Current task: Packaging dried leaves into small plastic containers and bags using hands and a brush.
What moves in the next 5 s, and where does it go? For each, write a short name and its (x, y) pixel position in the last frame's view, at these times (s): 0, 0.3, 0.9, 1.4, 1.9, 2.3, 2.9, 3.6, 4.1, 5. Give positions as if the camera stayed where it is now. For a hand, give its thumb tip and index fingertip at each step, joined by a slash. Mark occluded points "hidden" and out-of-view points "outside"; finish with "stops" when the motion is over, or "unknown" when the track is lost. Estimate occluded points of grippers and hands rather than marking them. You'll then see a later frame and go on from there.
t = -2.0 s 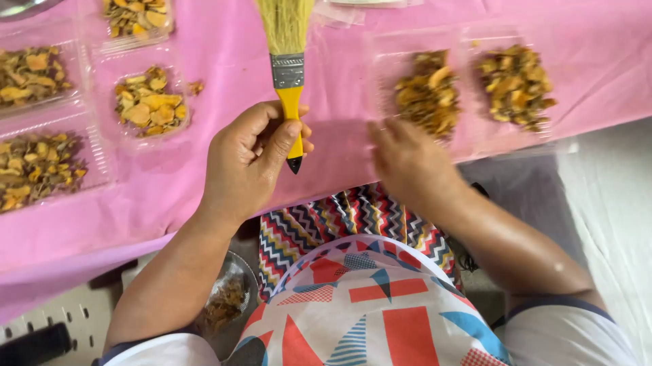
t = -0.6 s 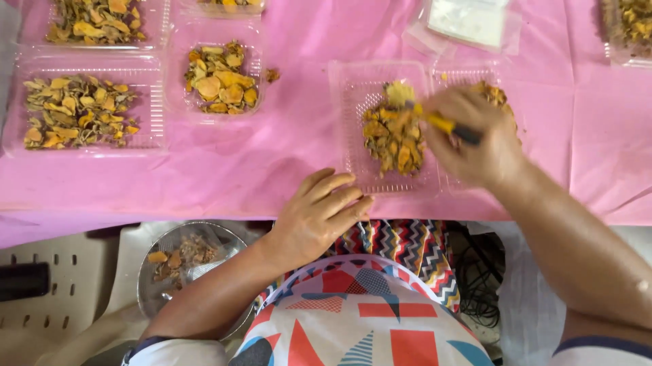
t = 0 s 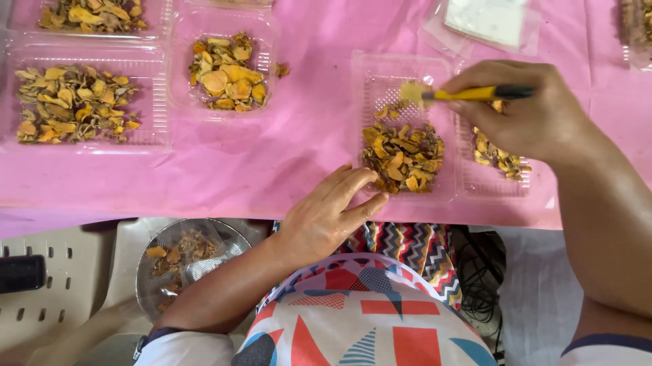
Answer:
yellow-handled paintbrush: (461, 94) (455, 81) (450, 115) (442, 93) (489, 139) (547, 142) (565, 180) (557, 164) (581, 209) (573, 213)
pile of small dried yellow-brown pieces: (402, 155) (404, 150) (409, 160) (409, 159) (411, 161) (409, 173) stops
long dried orange slice: hidden hidden hidden hidden hidden hidden hidden (440, 154) (427, 129) (409, 93)
left hand: (365, 201)/(385, 193) (359, 202)/(385, 192) (374, 204)/(387, 195) (375, 203)/(389, 196) (383, 201)/(390, 195) (394, 187)/(410, 177) (430, 160)/(432, 170) (446, 149)/(444, 154) (411, 70)/(405, 91) (379, 160)/(391, 177)
right hand: (448, 102)/(446, 91) (449, 87)/(444, 79) (434, 123)/(430, 113) (428, 101)/(424, 90) (468, 149)/(468, 132) (518, 143)/(524, 125) (563, 183)/(580, 169) (563, 159)/(574, 158) (592, 208)/(592, 200) (592, 224)/(589, 210)

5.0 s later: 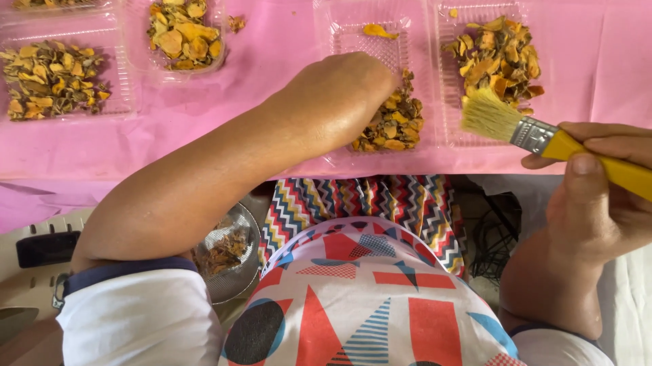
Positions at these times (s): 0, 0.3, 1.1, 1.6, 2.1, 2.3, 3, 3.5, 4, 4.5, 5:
yellow-handled paintbrush: (565, 146) (554, 161) (511, 155) (599, 199) (603, 180) (577, 164) (527, 132) (561, 124) (561, 134) (556, 133) (554, 134)
curved dried orange slice: hidden hidden (382, 95) (376, 21) (369, 29) stops
left hand: (346, 107)/(355, 122) (365, 90)/(372, 111) (367, 97)/(381, 98) (356, 10)/(369, 29) (392, 79)/(400, 88) (411, 106)/(397, 118) (387, 102)/(393, 93) (365, 15)/(370, 29) (359, 94)/(357, 114) (401, 138)/(402, 142) (408, 132)/(414, 139)
right hand: (585, 156)/(587, 142) (565, 160)/(570, 143) (505, 148)/(515, 145) (595, 185)/(599, 177) (611, 171)/(614, 166) (572, 158)/(585, 148) (515, 122)/(527, 112) (561, 114)/(581, 109) (570, 127)/(581, 123) (565, 129)/(575, 125) (562, 131)/(571, 126)

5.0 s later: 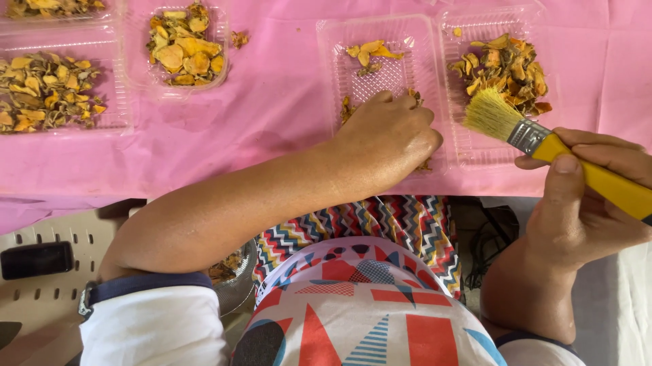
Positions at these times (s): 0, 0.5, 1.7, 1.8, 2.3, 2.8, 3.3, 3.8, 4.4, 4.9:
yellow-handled paintbrush: (560, 155) (565, 173) (556, 173) (557, 172) (537, 152) (472, 138) (472, 133) (469, 126) (472, 126) (506, 141)
left hand: (409, 146)/(415, 154) (426, 138)/(425, 142) (359, 42)/(368, 53) (362, 47)/(368, 56) (394, 103)/(389, 119) (394, 113)/(387, 129) (352, 159)/(360, 145) (365, 128)/(370, 153) (395, 143)/(393, 159) (404, 124)/(391, 139)
right hand: (569, 152)/(578, 146) (578, 173)/(593, 166) (575, 173)/(580, 172) (581, 173)/(578, 172) (539, 148)/(562, 147) (461, 140)/(476, 135) (467, 134)/(474, 132) (463, 128)/(470, 123) (464, 128)/(474, 123) (498, 136)/(506, 132)

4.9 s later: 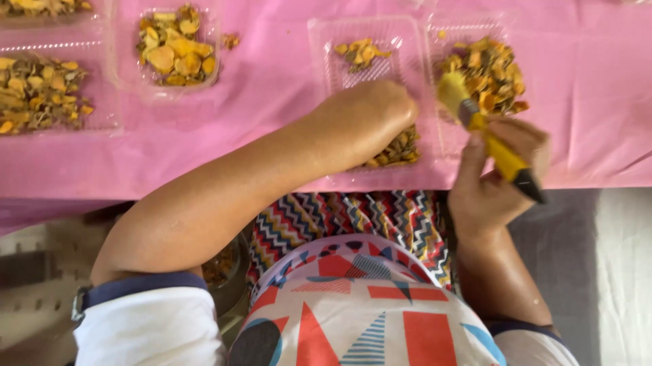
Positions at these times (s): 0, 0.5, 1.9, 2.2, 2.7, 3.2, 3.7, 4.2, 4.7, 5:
yellow-handled paintbrush: (489, 137) (483, 158) (537, 145) (535, 147) (533, 152) (530, 154) (530, 156) (521, 159) stops
left hand: (393, 123)/(381, 137) (400, 109)/(405, 105) (330, 38)/(347, 53) (308, 57)/(332, 78) (351, 117)/(365, 132) (353, 125)/(371, 128) (340, 120)/(358, 133) (343, 133)/(356, 143) (354, 132)/(354, 145) (362, 128)/(370, 130)
right hand: (482, 133)/(489, 129) (478, 161)/(485, 149) (565, 140)/(557, 143) (563, 142)/(551, 144) (557, 149)/(554, 151) (554, 150)/(551, 150) (557, 151)/(555, 150) (542, 152)/(545, 148) (537, 154)/(541, 147) (534, 154)/(538, 148)

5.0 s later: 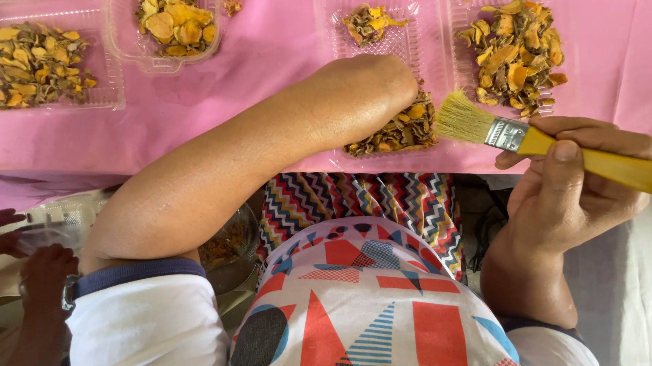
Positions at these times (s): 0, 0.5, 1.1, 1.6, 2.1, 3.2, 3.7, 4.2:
yellow-handled paintbrush: (545, 144) (538, 150) (486, 174) (542, 129) (542, 140) (579, 140) (564, 148) (564, 153)
left hand: (373, 108)/(381, 110) (407, 106)/(420, 112) (416, 94)/(421, 91) (421, 79)/(424, 73) (413, 78)/(421, 65) (394, 112)/(392, 129) (388, 126)/(396, 144) (362, 132)/(381, 144)
right hand: (568, 140)/(573, 133) (538, 148)/(524, 138) (481, 167)/(475, 159) (549, 121)/(562, 122) (546, 125)/(554, 125) (599, 135)/(594, 138) (579, 148)/(585, 149) (575, 150)/(569, 151)

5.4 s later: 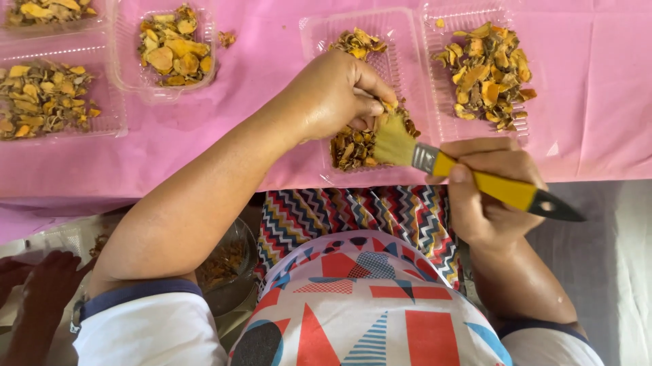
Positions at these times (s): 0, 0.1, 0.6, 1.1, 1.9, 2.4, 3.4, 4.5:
yellow-handled paintbrush: (469, 176) (494, 163) (533, 155) (525, 160) (510, 166) (448, 174) (557, 128) (468, 169)
small dried yellow slice: (388, 107) (383, 101) (360, 32) hidden hidden hidden hidden hidden
left hand: (385, 108)/(398, 104) (376, 101)/(394, 98) (355, 30)/(365, 39) (358, 91)/(358, 118) (345, 125)/(363, 144) (385, 109)/(392, 103) (351, 89)/(359, 120) (391, 114)/(397, 119)
right hand: (457, 166)/(466, 161) (490, 157)/(482, 152) (534, 142)/(531, 142) (523, 150)/(533, 147) (503, 155)/(509, 150) (441, 168)/(448, 164) (579, 124)/(538, 144) (462, 165)/(467, 157)

